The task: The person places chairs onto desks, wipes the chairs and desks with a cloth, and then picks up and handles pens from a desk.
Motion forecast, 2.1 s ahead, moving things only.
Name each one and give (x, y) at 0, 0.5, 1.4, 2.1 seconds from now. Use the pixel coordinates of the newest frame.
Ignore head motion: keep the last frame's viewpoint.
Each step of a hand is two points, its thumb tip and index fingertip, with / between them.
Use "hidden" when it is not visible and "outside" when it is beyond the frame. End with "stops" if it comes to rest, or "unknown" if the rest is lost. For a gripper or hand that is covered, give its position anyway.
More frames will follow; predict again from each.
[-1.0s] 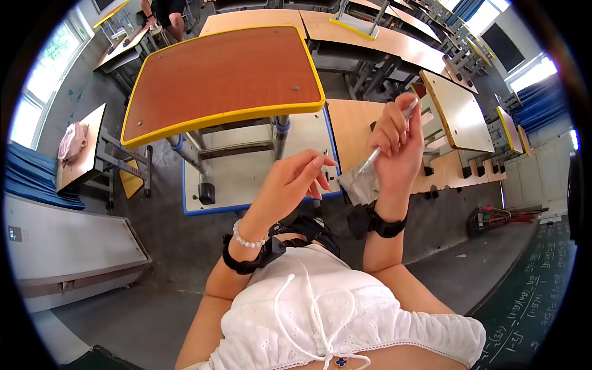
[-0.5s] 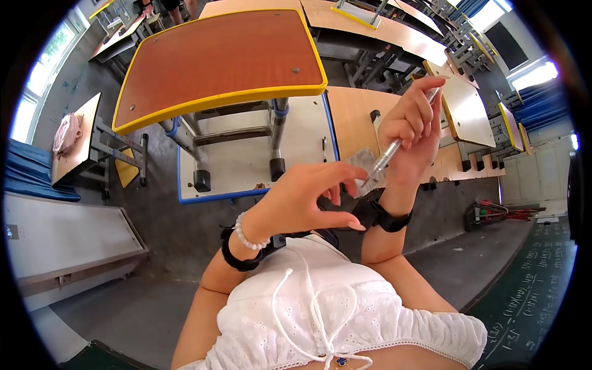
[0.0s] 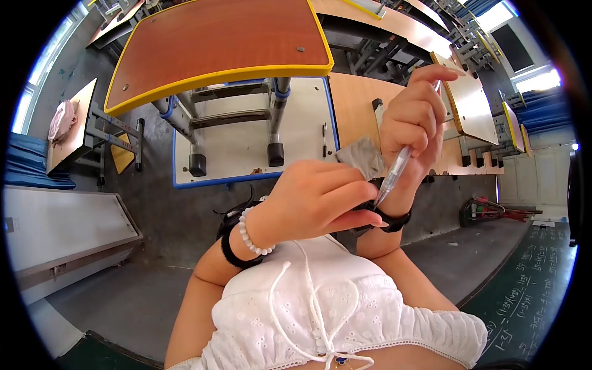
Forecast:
silver and clear pen: (409, 146) (408, 148) (411, 152) (396, 151)
left hand: (372, 224)/(363, 199) (370, 228)/(358, 198) (369, 222)/(359, 198) (366, 226)/(351, 200)
right hand: (444, 82)/(460, 79) (444, 84)/(461, 83) (454, 90)/(469, 83) (433, 86)/(441, 72)

